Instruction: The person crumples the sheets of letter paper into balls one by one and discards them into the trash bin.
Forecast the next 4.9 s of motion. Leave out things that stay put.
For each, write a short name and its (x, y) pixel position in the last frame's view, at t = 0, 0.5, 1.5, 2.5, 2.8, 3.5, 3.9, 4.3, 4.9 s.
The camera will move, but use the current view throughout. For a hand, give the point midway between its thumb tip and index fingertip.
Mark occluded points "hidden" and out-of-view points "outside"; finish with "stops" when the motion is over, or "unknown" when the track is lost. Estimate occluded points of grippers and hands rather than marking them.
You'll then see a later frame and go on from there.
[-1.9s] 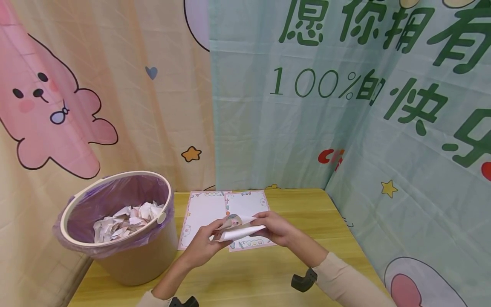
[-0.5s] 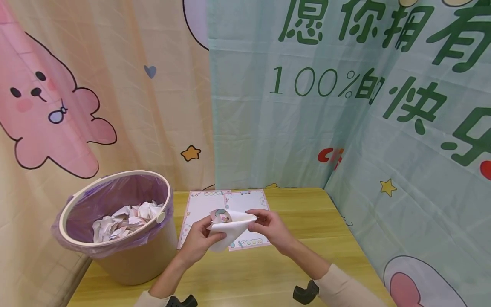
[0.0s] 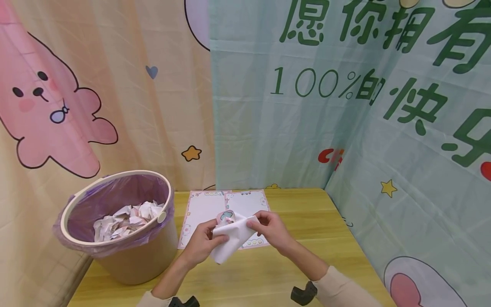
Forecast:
white letter paper with pink cartoon print: (232, 235) (232, 236) (239, 239) (233, 234) (234, 233) (230, 230) (227, 224) (229, 218) (228, 218)
left hand: (228, 233) (228, 233) (226, 228) (223, 223) (224, 224) (223, 229) (219, 228) stops
right hand: (246, 226) (245, 226) (247, 225) (240, 226) (237, 228) (237, 233) (232, 233) (235, 222) (235, 218)

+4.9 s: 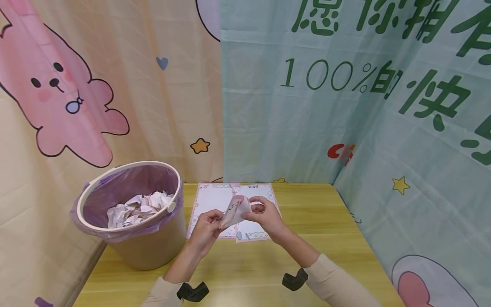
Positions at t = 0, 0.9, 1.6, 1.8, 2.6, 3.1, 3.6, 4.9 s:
left hand: (225, 221) (229, 223) (228, 224) (228, 222) (225, 214) (231, 214) (234, 216) (234, 218)
right hand: (243, 211) (245, 217) (240, 215) (241, 212) (247, 209) (241, 217) (238, 220) (237, 222)

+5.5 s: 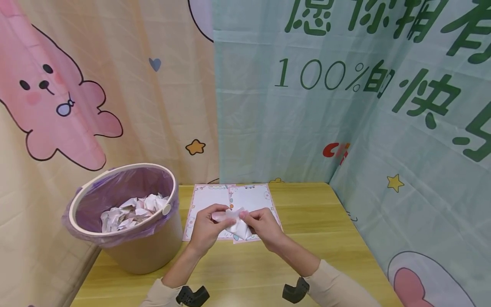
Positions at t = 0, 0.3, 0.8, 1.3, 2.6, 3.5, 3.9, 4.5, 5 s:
white letter paper with pink cartoon print: (234, 222) (238, 216) (238, 221) stops
left hand: (231, 216) (227, 215) (229, 219) (233, 216) (236, 225) (232, 229) stops
right hand: (237, 221) (241, 216) (239, 222) (241, 224) (245, 222) (242, 233) (239, 231) (239, 223) (239, 224)

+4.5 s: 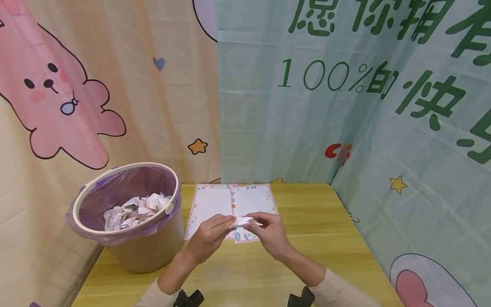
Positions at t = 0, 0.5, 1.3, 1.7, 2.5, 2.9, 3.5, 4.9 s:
white letter paper with pink cartoon print: (243, 223) (242, 224) (239, 226) (238, 226) (242, 216) (245, 219) (247, 221) (243, 210)
left hand: (234, 228) (235, 230) (237, 229) (234, 227) (232, 219) (235, 221) (240, 222) (236, 210)
right hand: (242, 223) (241, 224) (243, 230) (243, 230) (237, 218) (240, 220) (242, 223) (243, 213)

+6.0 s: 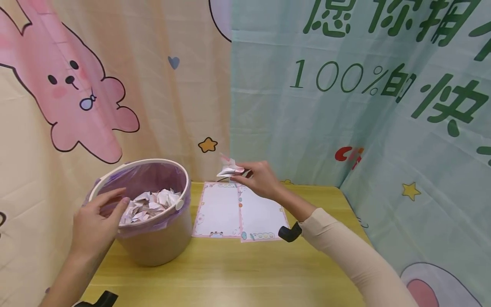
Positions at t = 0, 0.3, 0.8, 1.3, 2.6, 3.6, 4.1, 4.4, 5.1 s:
white letter paper with pink cartoon print: (229, 169) (212, 162) (177, 166) (139, 180) hidden hidden hidden hidden hidden
left hand: (124, 196) (95, 203) (91, 210) (90, 210) (91, 210) (115, 175) (143, 167) (158, 164) (188, 163)
right hand: (229, 176) (212, 172) (177, 174) (141, 186) (135, 191) (185, 167) (211, 162) (223, 162) (251, 165)

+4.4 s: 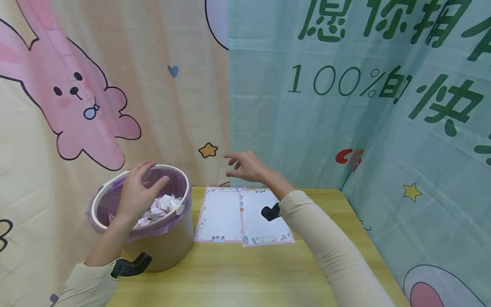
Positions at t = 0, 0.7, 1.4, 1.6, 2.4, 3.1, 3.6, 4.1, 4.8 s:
white letter paper with pink and blue decorated border: (262, 217) (262, 217) (262, 217) (262, 217) (262, 217) (262, 217) (262, 217) (264, 202) (251, 204)
left hand: (157, 169) (187, 168) (224, 178) (229, 187) (235, 210) (244, 232) (246, 242) stops
right hand: (222, 166) (250, 169) (268, 178) (271, 181) (276, 192) (280, 207) (280, 224) stops

